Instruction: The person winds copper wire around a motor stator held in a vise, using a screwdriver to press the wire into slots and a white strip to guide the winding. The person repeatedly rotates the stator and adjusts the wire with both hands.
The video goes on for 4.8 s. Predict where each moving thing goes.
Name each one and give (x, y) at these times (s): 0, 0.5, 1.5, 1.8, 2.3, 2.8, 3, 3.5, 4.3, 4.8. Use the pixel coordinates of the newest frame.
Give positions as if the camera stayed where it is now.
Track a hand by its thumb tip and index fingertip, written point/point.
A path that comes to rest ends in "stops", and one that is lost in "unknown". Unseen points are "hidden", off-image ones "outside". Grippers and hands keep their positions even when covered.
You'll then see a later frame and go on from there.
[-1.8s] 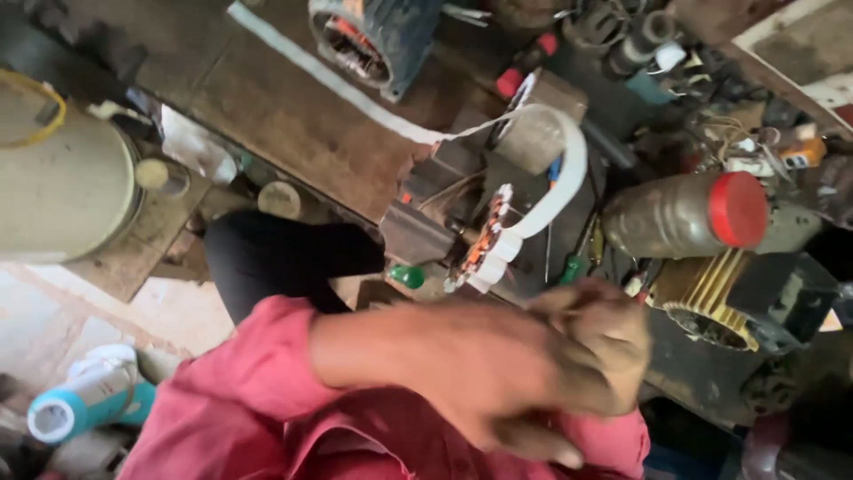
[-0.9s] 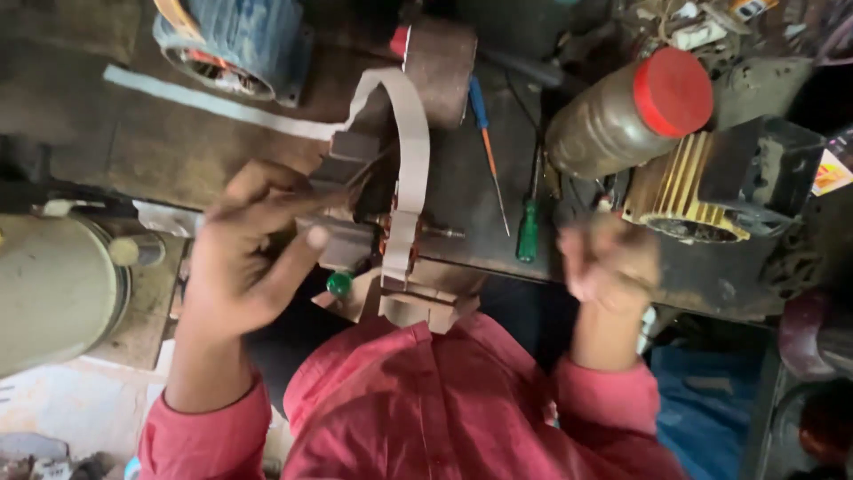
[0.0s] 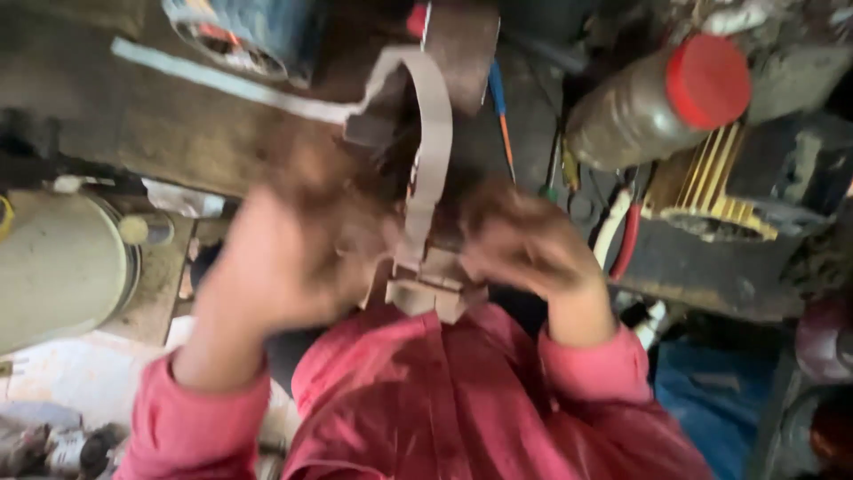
thin copper winding wire: (400, 223) (399, 225) (400, 223) (407, 220) (405, 212) (403, 202) (401, 222) (405, 222) (419, 231) (419, 231)
left hand: (372, 250)/(367, 252) (417, 365)/(453, 339) (523, 398)/(574, 324) (375, 227)/(375, 218) (412, 267)/(415, 241) (461, 333)/(466, 300) (385, 231)/(390, 218) (393, 238)/(394, 216) (389, 246)/(360, 149) (395, 261)/(382, 163)
right hand: (491, 267)/(484, 263) (506, 295)/(495, 298) (611, 324)/(594, 320) (495, 235)/(495, 229) (508, 255)/(508, 250) (513, 254)/(518, 256) (481, 241)/(476, 238) (582, 240)/(575, 239) (570, 167)/(568, 157) (633, 209)/(636, 179)

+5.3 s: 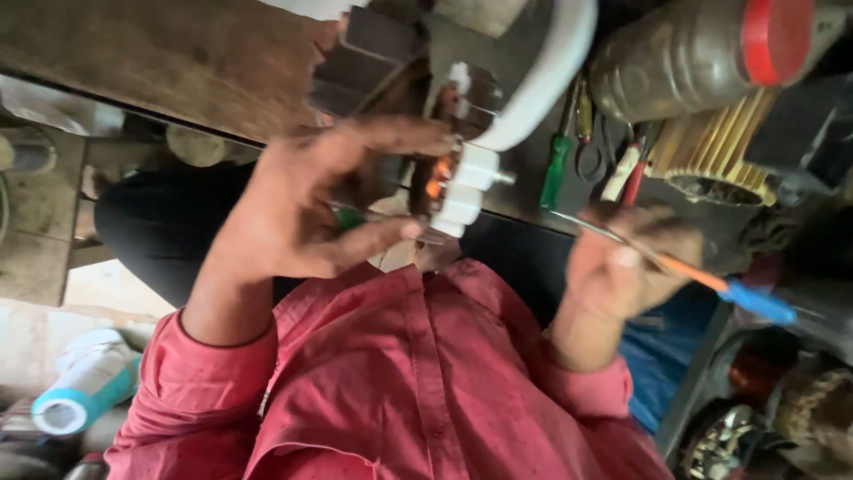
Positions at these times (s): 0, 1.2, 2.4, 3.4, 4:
screwdriver with blue handle and orange shaft: (693, 273) (540, 242) (587, 259) (543, 250) (576, 235)
left hand: (413, 224)/(423, 132) (336, 184)/(342, 143) (408, 231)/(341, 177) (405, 232)/(328, 189) (407, 240)/(350, 184)
right hand: (628, 254)/(648, 240) (452, 219)/(471, 198) (478, 214)/(500, 205) (455, 203)/(480, 201) (459, 208)/(475, 201)

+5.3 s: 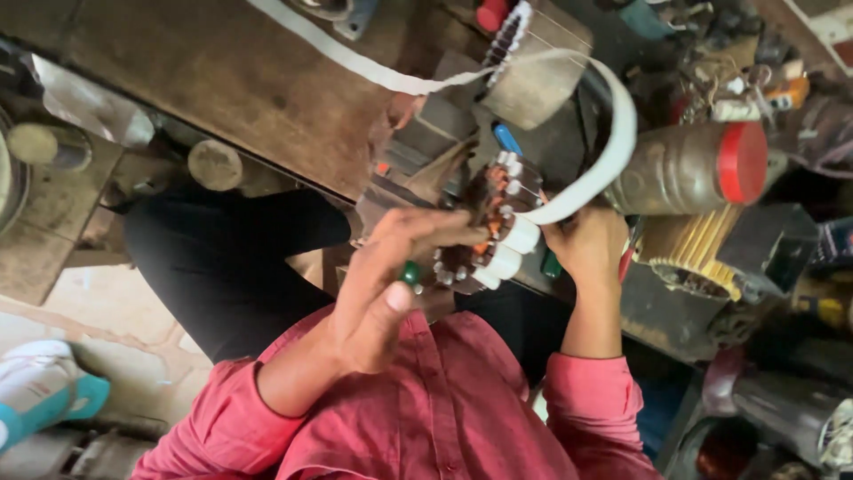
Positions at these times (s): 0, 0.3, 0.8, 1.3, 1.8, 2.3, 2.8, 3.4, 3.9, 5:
screwdriver with blue handle and orange shaft: (510, 147) (528, 175) stops
thin copper winding wire: (485, 240) (493, 245) (504, 248) (473, 211) (493, 229) (518, 252) (460, 237) (481, 240) (470, 239) (488, 234)
left hand: (412, 293)/(457, 213) (420, 304)/(455, 204) (417, 306)/(465, 230) (546, 274)/(563, 252) (487, 225)/(480, 195) (447, 226)/(443, 186) (421, 247)/(402, 226) (426, 227)/(419, 213) (415, 219)/(411, 210) (448, 227)/(457, 209)
right hand: (535, 207)/(556, 208) (583, 244)/(589, 225) (630, 299)/(631, 291) (500, 195)/(495, 188) (516, 254)/(505, 249) (614, 274)/(598, 270) (560, 283)/(532, 270) (571, 291)/(558, 290) (540, 289)/(537, 285) (565, 277)/(563, 274)

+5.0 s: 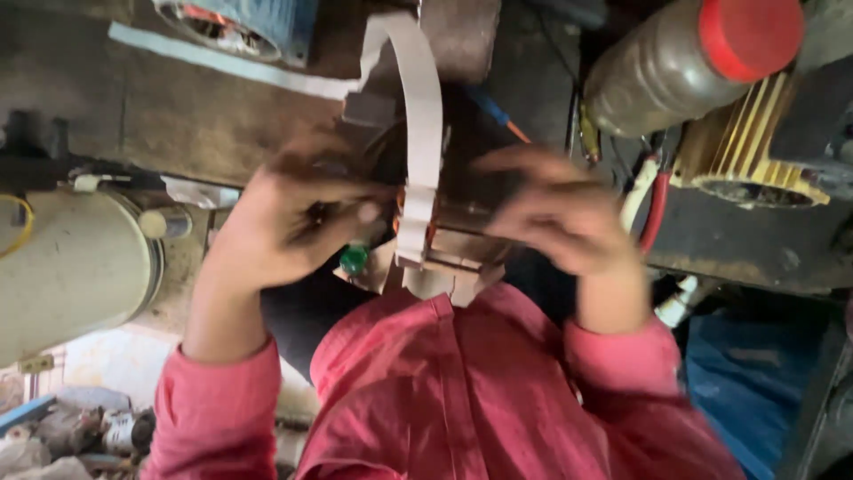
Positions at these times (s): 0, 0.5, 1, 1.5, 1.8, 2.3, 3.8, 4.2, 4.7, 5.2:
thin copper winding wire: (399, 213) (399, 214) (399, 217) (434, 227) (398, 210) (400, 218) (397, 213) (437, 212) (442, 218) (398, 218)
left hand: (367, 215)/(371, 196) (372, 215)/(370, 208) (371, 231)/(365, 224) (395, 257)/(396, 258) (467, 352)/(478, 325) (363, 227)/(369, 204) (348, 215)/(344, 198) (448, 298)/(433, 247) (351, 230)/(353, 190) (362, 225)/(355, 207)
right hand: (528, 233)/(524, 232) (508, 240)/(502, 231) (494, 250)/(491, 245) (518, 258)/(512, 252) (575, 309)/(552, 307) (564, 246)/(547, 249) (471, 213)/(452, 216) (750, 268)/(715, 275) (587, 257)/(547, 264) (525, 236)/(511, 235)

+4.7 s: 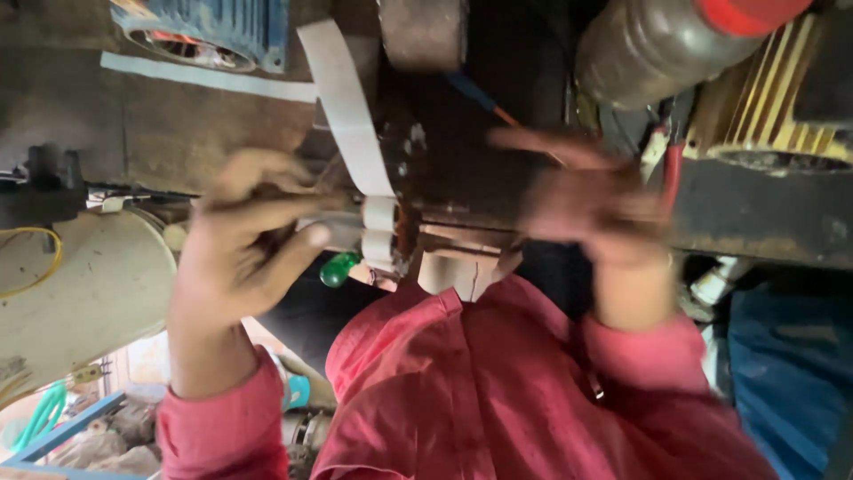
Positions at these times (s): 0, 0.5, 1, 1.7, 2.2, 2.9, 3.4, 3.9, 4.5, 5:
thin copper winding wire: (404, 224) (372, 223) (376, 220) hidden hidden (396, 201) (385, 213) (389, 220) (382, 220) (379, 217)
left hand: (325, 239)/(326, 198) (338, 232)/(332, 214) (346, 230)/(346, 215) (426, 333)/(412, 305) (413, 335)/(458, 295) (464, 443)/(488, 362) (465, 409)/(507, 344) (360, 262)/(364, 219) (374, 261)/(384, 220) (366, 266)/(366, 248)
right hand: (558, 256)/(522, 263) (505, 231)/(492, 230) (498, 236)/(492, 231) (663, 287)/(633, 280) (635, 255)/(614, 243) (566, 283)/(566, 263) (623, 325)/(604, 318) (621, 249)/(612, 248) (636, 266)/(603, 273) (600, 248)/(584, 256)

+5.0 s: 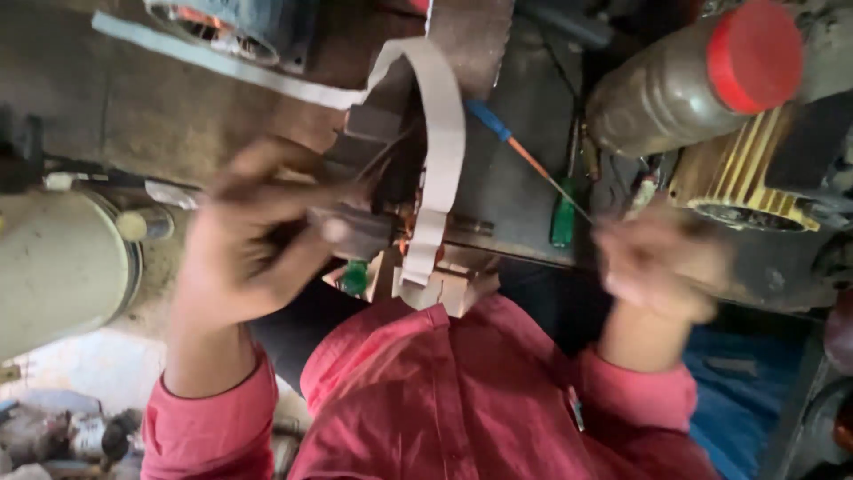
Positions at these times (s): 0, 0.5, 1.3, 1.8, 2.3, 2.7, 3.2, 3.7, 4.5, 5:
left hand: (385, 280)/(384, 261) (373, 239)/(377, 234) (505, 455)/(539, 399) (464, 423)/(494, 378) (515, 433)/(553, 344) (391, 267)/(390, 233) (379, 254)/(394, 230) (369, 229)/(380, 212) (432, 399)/(455, 357) (502, 440)/(535, 386)
right hand: (623, 282)/(604, 288) (549, 277)/(531, 267) (607, 353)/(582, 360) (606, 345)/(587, 344) (626, 323)/(606, 342) (615, 309)/(616, 298) (620, 299)/(610, 306) (550, 292)/(533, 287) (546, 325)/(531, 333) (560, 342)/(540, 335)

